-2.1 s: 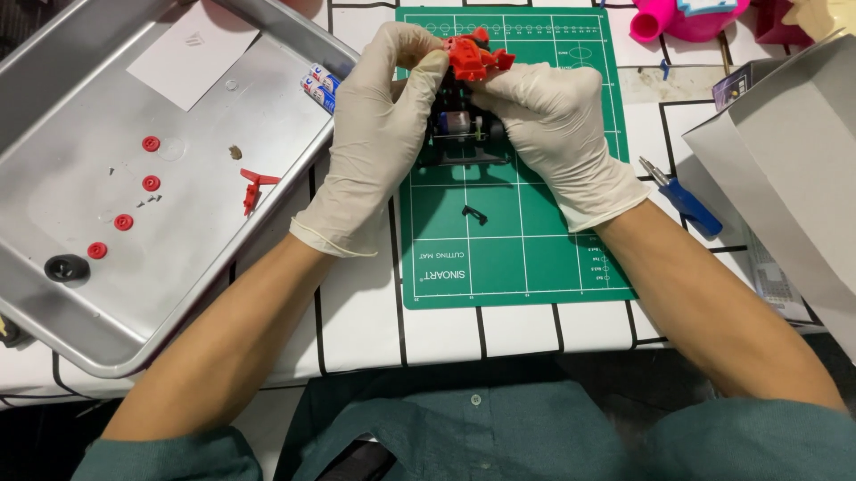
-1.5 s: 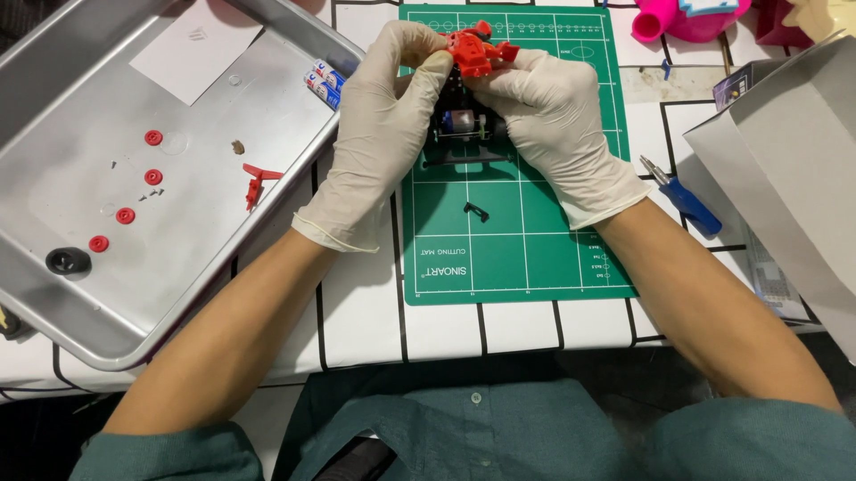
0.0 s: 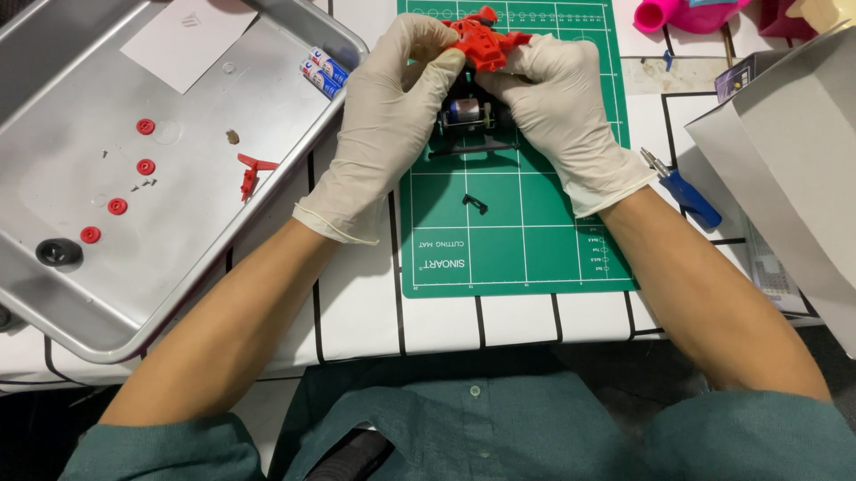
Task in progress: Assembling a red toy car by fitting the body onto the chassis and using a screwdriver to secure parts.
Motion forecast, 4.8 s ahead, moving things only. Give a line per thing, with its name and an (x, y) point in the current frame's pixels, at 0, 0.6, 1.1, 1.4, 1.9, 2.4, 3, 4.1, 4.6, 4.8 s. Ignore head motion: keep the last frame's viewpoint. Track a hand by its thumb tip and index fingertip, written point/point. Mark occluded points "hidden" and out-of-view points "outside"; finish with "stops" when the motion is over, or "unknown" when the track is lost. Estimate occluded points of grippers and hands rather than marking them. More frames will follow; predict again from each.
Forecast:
red toy car body: (483, 40) (482, 42) (484, 43) (485, 44) (487, 46) (490, 50) (486, 46) (483, 49) stops
left hand: (456, 54)/(454, 48) (450, 50)/(450, 50) (453, 51)/(453, 51) (457, 54)/(454, 53) (461, 56)/(458, 55) (464, 59)/(461, 60) (468, 67)/(467, 60) (470, 72)/(456, 57) (467, 80)/(442, 76) (469, 79)/(442, 77)
right hand: (472, 72)/(470, 49) (473, 71)/(469, 49) (471, 66)/(470, 46) (474, 64)/(480, 65) (478, 64)/(467, 54) (525, 77)/(493, 66) (534, 90)/(492, 77) (542, 108)/(507, 87) (534, 116)/(504, 81) (539, 118)/(510, 100)

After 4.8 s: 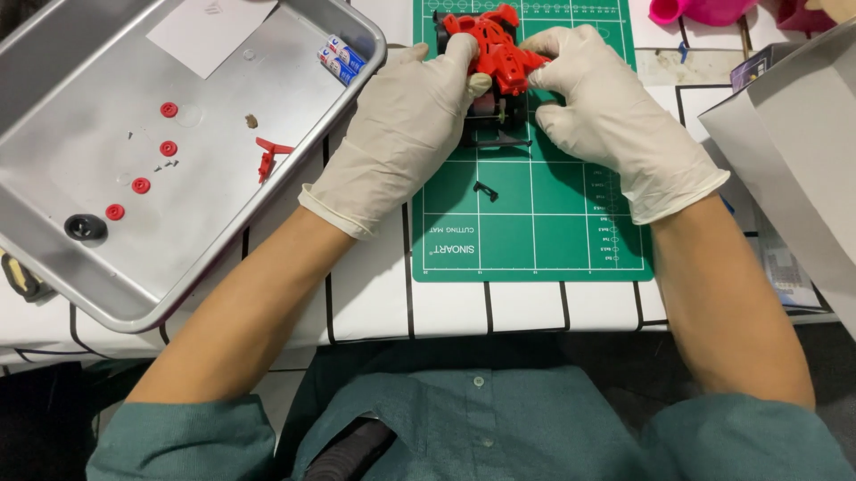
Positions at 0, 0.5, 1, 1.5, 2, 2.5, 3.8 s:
red toy car body: (498, 49) (496, 49) (490, 49) (482, 65) (479, 68) (481, 65) (427, 16)
black toy car chassis: (491, 103) (491, 103) (491, 103) (491, 103) (491, 103) (482, 116) (421, 52)
left hand: (484, 75)/(457, 73) (487, 76)/(464, 59) (483, 76)/(460, 68) (460, 99)/(476, 60) (465, 114)/(480, 61) (497, 87)/(441, 9) (422, 5)/outside
right hand: (552, 115)/(523, 97) (561, 111)/(500, 79) (551, 72)/(536, 9) (507, 108)/(503, 67) (509, 113)/(499, 73) (512, 110)/(502, 79) (484, 205)/(465, 190)

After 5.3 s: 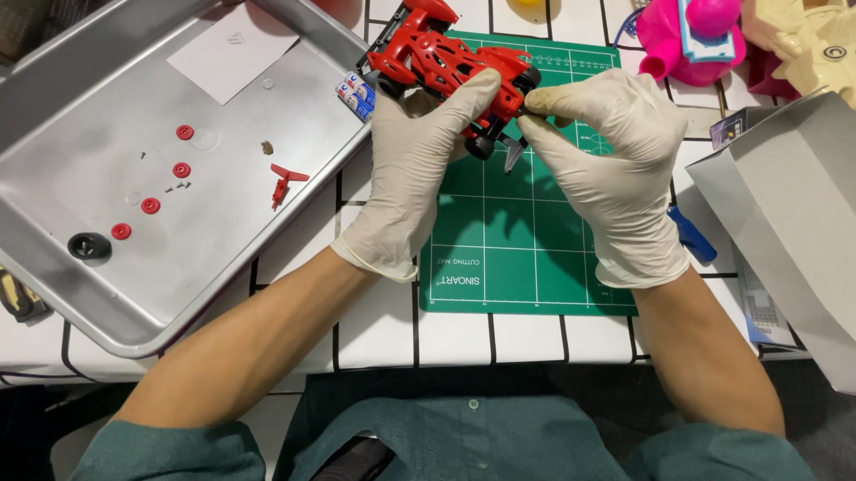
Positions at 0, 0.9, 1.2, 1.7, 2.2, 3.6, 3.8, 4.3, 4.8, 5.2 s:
black toy car chassis: (460, 102) (464, 94) (462, 92) (467, 88) (464, 84) stops
small black plastic clip: (522, 111) (519, 112) (522, 105) (522, 94) stops
left hand: (489, 85)/(453, 60) (490, 79)/(440, 35) (491, 83)/(432, 33) (497, 87)/(438, 33) (494, 87)/(432, 31) (504, 64)/(422, 29) (512, 72)/(430, 32) (518, 72)/(431, 26) (509, 74)/(427, 28) (511, 71)/(427, 34)
right hand: (520, 104)/(533, 100) (518, 106)/(533, 105) (515, 109)/(533, 106) (517, 106)/(528, 85) (518, 103)/(533, 86) (528, 91)/(544, 60) (529, 92)/(537, 64) stops

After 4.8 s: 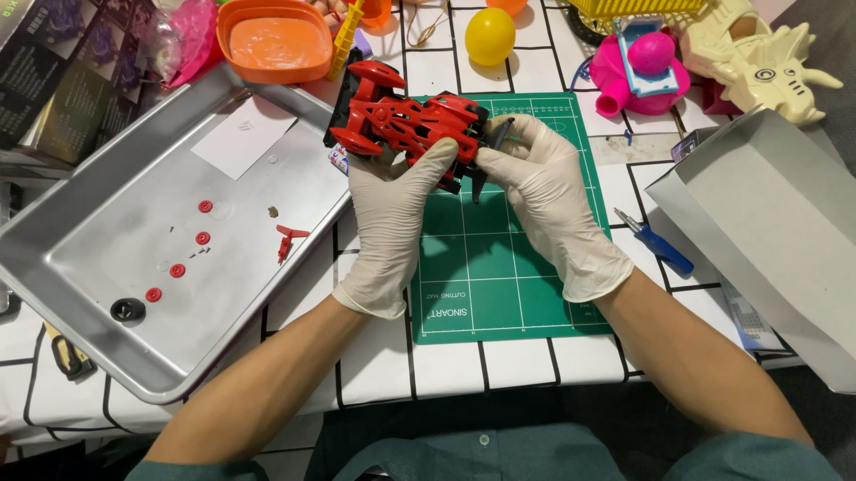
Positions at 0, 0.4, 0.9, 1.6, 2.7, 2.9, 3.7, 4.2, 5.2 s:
red toy car body: (408, 122) (406, 119) (409, 122) (411, 119) (426, 119) (425, 118) (471, 141) (472, 142) (477, 146)
black toy car chassis: (423, 142) (421, 141) (423, 142) (431, 146) (447, 153) (446, 153) (476, 180) stops
left hand: (457, 131)/(391, 102) (457, 129)/(391, 107) (455, 130)/(395, 107) (421, 121)/(392, 106) (423, 113)/(408, 104) (424, 113)/(408, 102) (473, 144)/(459, 119) (470, 140)/(463, 121) (467, 144)/(466, 130)
right hand: (472, 148)/(483, 121) (475, 149)/(485, 120) (472, 149)/(483, 122) (486, 135)/(486, 121) (486, 143)/(488, 123) (486, 145)/(485, 124) (484, 139)/(486, 125) (483, 140)/(486, 124) (495, 117)/(489, 113)

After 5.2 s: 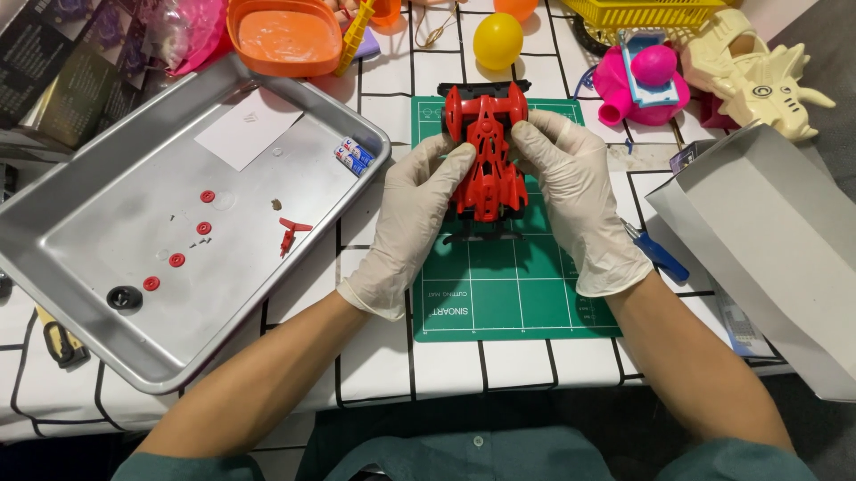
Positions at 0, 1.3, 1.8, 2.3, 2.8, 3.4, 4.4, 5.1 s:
red toy car body: (487, 147) (495, 159) (484, 152) (487, 153) (478, 146) (480, 162) (474, 160) (478, 172)
red toy car spoiler: (292, 231) (292, 231) (292, 231) (292, 231) (292, 231) (292, 231) (292, 231) (255, 220)
left hand: (478, 145)/(476, 131) (510, 172)/(494, 148) (495, 160)/(484, 144) (511, 173)/(492, 145) (498, 171)/(475, 142) (492, 184)/(451, 140) (508, 182)/(485, 136) (480, 193)/(465, 156)
right hand: (507, 119)/(500, 115) (510, 116)/(503, 114) (481, 142)/(492, 109) (483, 142)/(498, 105) (493, 141)/(501, 112) (487, 151)/(504, 111) (418, 176)/(427, 141) (266, 214)/(262, 208)

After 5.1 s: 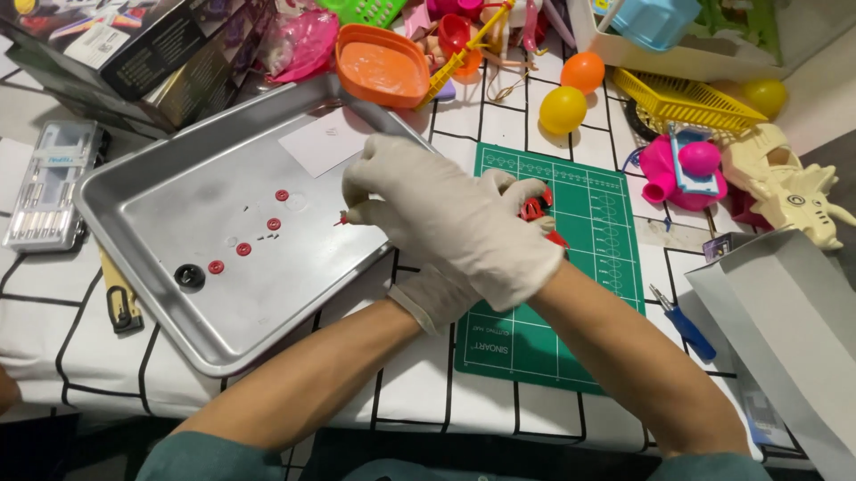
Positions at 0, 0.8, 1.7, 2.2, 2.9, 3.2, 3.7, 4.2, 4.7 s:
black toy car chassis: (535, 227) (542, 245) (534, 240) (536, 244) (535, 246) (533, 247) (537, 253) stops
red toy car spoiler: (344, 219) (556, 235) (549, 234) (551, 237) (550, 235) (549, 236) (550, 237) stops
left hand: (535, 234)/(529, 197) (544, 256)/(559, 208) (543, 263)/(551, 209) (541, 257)/(551, 212) (541, 259)/(550, 213) (540, 257)/(551, 213) (536, 253)/(553, 220) stops
right hand: (360, 215)/(358, 209) (565, 238)/(568, 227) (560, 249)/(552, 234) (559, 255)/(551, 239) (562, 250)/(549, 237) (562, 253)/(549, 240) (558, 252)/(545, 239) (559, 252)/(545, 240) (566, 253)/(559, 240)

